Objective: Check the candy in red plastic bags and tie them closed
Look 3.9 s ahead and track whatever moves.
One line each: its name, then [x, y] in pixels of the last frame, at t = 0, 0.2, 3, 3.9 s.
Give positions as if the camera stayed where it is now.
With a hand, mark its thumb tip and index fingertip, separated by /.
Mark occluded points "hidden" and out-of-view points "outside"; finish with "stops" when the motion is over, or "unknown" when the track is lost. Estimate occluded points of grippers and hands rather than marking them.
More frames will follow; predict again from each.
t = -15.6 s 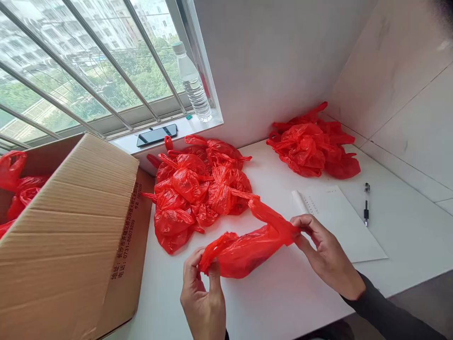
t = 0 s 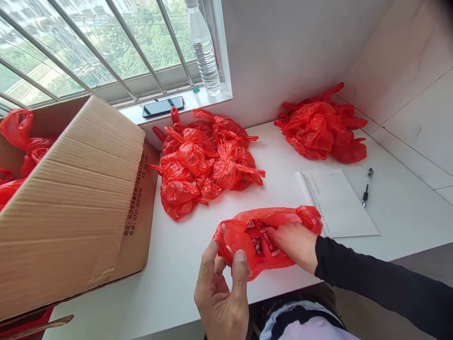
left hand: [240, 252]/[221, 234] [235, 254]/[217, 240] [238, 253]/[220, 238] [228, 262]/[210, 239]

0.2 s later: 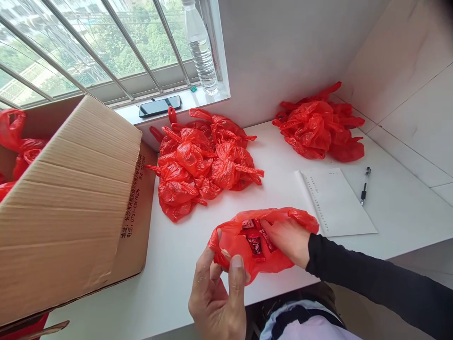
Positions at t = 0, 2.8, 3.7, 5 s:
red plastic bag of candy: [260, 241] [261, 244] [256, 244] [280, 263]
left hand: [235, 256]/[216, 242] [238, 254]/[219, 240] [228, 264]/[209, 241] [298, 276]/[266, 228]
right hand: [272, 232]/[263, 228] [280, 235]/[272, 236] [264, 255]/[254, 256] [291, 250]/[293, 256]

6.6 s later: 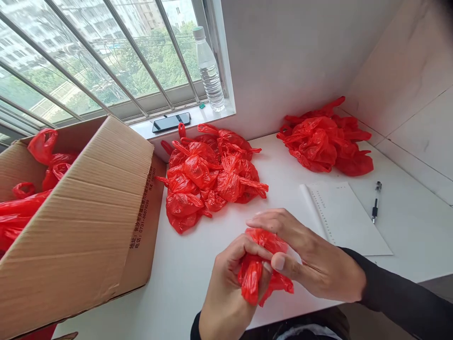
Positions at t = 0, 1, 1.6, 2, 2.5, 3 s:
red plastic bag of candy: [265, 264] [264, 260] [256, 256] [256, 253] [251, 250] [250, 248]
left hand: [277, 264]/[272, 270] [254, 264]/[255, 235] [255, 271]/[252, 246] [253, 258]/[253, 236] [228, 261]/[229, 237] [245, 267]/[244, 239]
right hand: [270, 262]/[250, 230] [270, 238]/[268, 240] [274, 248]/[273, 248] [261, 253]/[258, 251] [276, 218]/[273, 228] [265, 230]/[260, 229]

